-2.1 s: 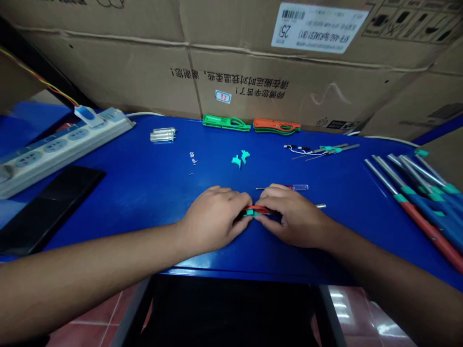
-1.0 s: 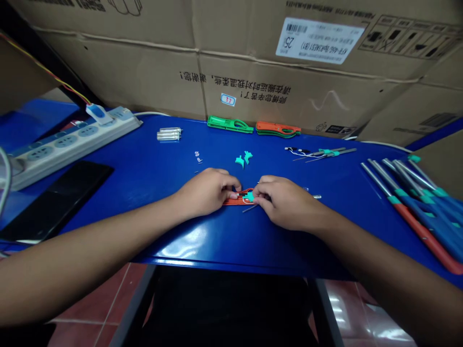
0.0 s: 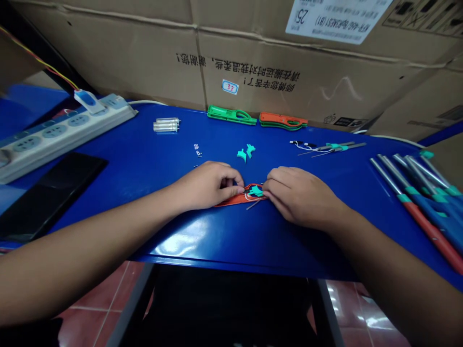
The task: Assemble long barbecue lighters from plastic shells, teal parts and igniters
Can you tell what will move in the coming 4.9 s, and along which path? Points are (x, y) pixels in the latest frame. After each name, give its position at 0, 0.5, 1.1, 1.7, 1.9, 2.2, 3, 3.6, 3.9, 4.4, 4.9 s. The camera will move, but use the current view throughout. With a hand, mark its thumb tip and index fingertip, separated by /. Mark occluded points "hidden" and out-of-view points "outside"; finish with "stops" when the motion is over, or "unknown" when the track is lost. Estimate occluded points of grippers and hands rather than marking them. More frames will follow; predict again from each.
orange lighter shell with metal igniter tube: (245, 197) (258, 195) (264, 197) (242, 191) (241, 190) (242, 190) (241, 190) (245, 192) (246, 192) (244, 194) (247, 188)
teal plastic trigger: (255, 192) (268, 178) (258, 182) (256, 188) (256, 190) (258, 190) (259, 190) (254, 191) (255, 191) (252, 193) (254, 187)
left hand: (241, 190)/(242, 191) (254, 208)/(250, 205) (261, 207)/(252, 206) (263, 230)/(257, 222) (263, 233)/(257, 223) (262, 234)/(256, 226) (264, 236)/(257, 226) (246, 176)/(252, 171) (246, 176)/(253, 171) (245, 177)/(253, 174) (244, 170)/(249, 172)
right hand: (266, 192)/(266, 194) (279, 184)/(280, 190) (267, 186)/(264, 190) (267, 192)/(265, 197) (266, 196)/(265, 199) (267, 196)/(268, 199) (268, 195)/(271, 198) (264, 198)/(265, 202) (263, 194)/(262, 202) (257, 193)/(259, 199) (272, 174)/(272, 181)

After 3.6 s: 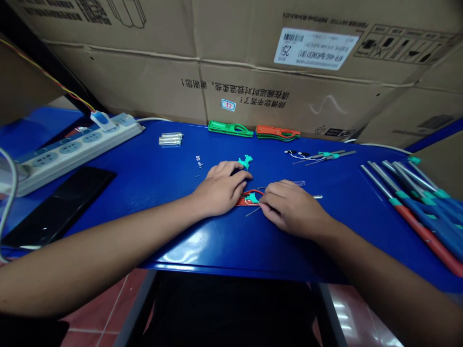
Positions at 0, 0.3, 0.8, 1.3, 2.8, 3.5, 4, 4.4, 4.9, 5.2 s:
left hand: (244, 184)/(251, 179) (244, 184)/(251, 180) (244, 185)/(251, 182) (243, 179)/(248, 181) (193, 155)/(192, 153) (199, 158)/(199, 157) (203, 159)/(199, 161) (195, 161)/(195, 160) (195, 161)/(196, 163) (199, 164)/(198, 165)
right hand: (262, 205)/(263, 208) (261, 201)/(260, 209) (256, 200)/(257, 206) (268, 182)/(269, 189) (264, 190)/(262, 191) (263, 194)/(260, 196) (262, 196)/(257, 197) (259, 195)/(253, 195) (259, 196)/(254, 197) (258, 199)/(254, 201)

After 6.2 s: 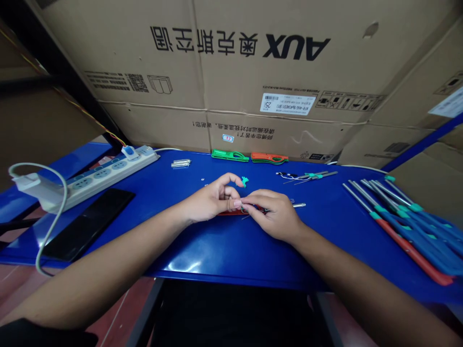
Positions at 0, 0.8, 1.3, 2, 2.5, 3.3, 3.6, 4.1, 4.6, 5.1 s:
clear lighter gas tank: hidden hidden hidden (225, 214) (234, 213) (235, 210) (235, 210) (233, 205) (230, 209) (229, 209)
left hand: (246, 205)/(240, 190) (241, 207)/(242, 212) (234, 209)/(234, 212) (231, 221)/(240, 211) (240, 222)/(250, 214) (241, 211)/(246, 212) (238, 209)/(246, 210) (228, 189)/(231, 186) (228, 193)/(226, 195) (236, 210)/(233, 208)
right hand: (245, 205)/(238, 204) (247, 207)/(243, 210) (255, 196)/(252, 197) (250, 207)/(240, 209) (249, 205)/(246, 207) (251, 208)/(249, 213) (250, 209)/(248, 214) (250, 201)/(248, 206) (240, 202)/(237, 206) (240, 205)/(239, 208)

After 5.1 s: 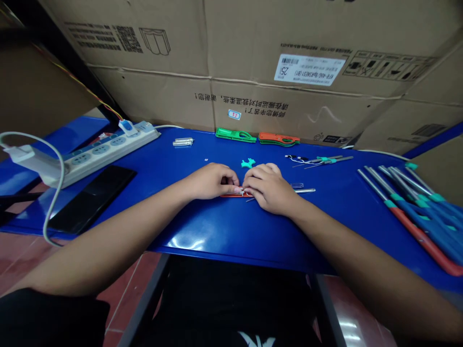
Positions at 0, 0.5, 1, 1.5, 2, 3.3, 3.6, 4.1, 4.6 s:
orange lighter shell with metal igniter tube: (239, 195) (240, 194) (244, 192) (246, 191) stops
right hand: (246, 187)/(244, 190) (249, 197)/(243, 195) (262, 197)/(257, 193) (252, 192)/(251, 196) stops

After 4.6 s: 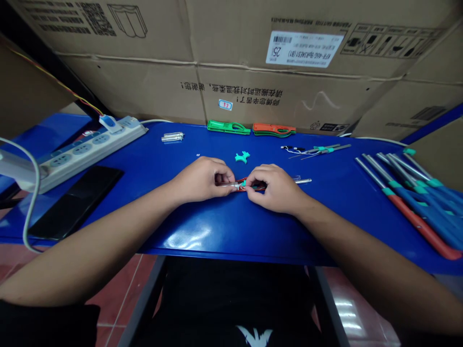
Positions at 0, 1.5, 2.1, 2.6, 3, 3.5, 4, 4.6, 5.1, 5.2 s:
orange lighter shell with metal igniter tube: (242, 186) (242, 186) (242, 184) (241, 182) (242, 187) (237, 188) (236, 191) (239, 196) stops
left hand: (234, 190)/(234, 187) (238, 191)/(235, 188) (239, 190)/(236, 189) (239, 191)/(238, 190) (238, 191)/(236, 188) (227, 159)/(224, 165) (220, 181)/(222, 183) (235, 194)/(230, 190) stops
right hand: (249, 189)/(249, 191) (248, 188)/(247, 191) (247, 189)/(246, 192) (246, 188)/(247, 195) (247, 185)/(241, 184) (250, 184)/(246, 186) (247, 186)/(241, 188) (245, 192)/(240, 193) (247, 199)/(239, 199) (250, 200)/(240, 198)

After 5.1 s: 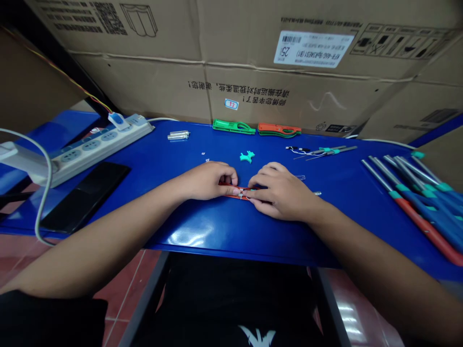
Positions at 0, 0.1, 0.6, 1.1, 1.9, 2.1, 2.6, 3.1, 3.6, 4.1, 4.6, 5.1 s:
orange lighter cover shell: (279, 128) (279, 128) (279, 128) (279, 128) (279, 128) (279, 128) (279, 128) (279, 128) (276, 128) (267, 146) (242, 182) (240, 190)
left hand: (241, 193)/(236, 188) (240, 192)/(236, 188) (238, 192)/(243, 192) (236, 193)/(245, 198) (239, 192)/(248, 197) (238, 193)/(247, 198) (236, 189)/(247, 193) (240, 193)/(245, 186) (238, 187)/(243, 183) (242, 177)/(245, 134) (233, 196)/(241, 177) (235, 185)/(236, 183)
right hand: (252, 199)/(244, 198) (254, 200)/(244, 197) (260, 200)/(259, 199) (261, 199)/(262, 202) (263, 194)/(261, 195) (271, 181)/(269, 182) (297, 161)/(292, 163) (291, 186)/(288, 180) (284, 137)/(285, 133) (288, 136)/(281, 139) (250, 193)/(241, 177) (242, 200)/(240, 185)

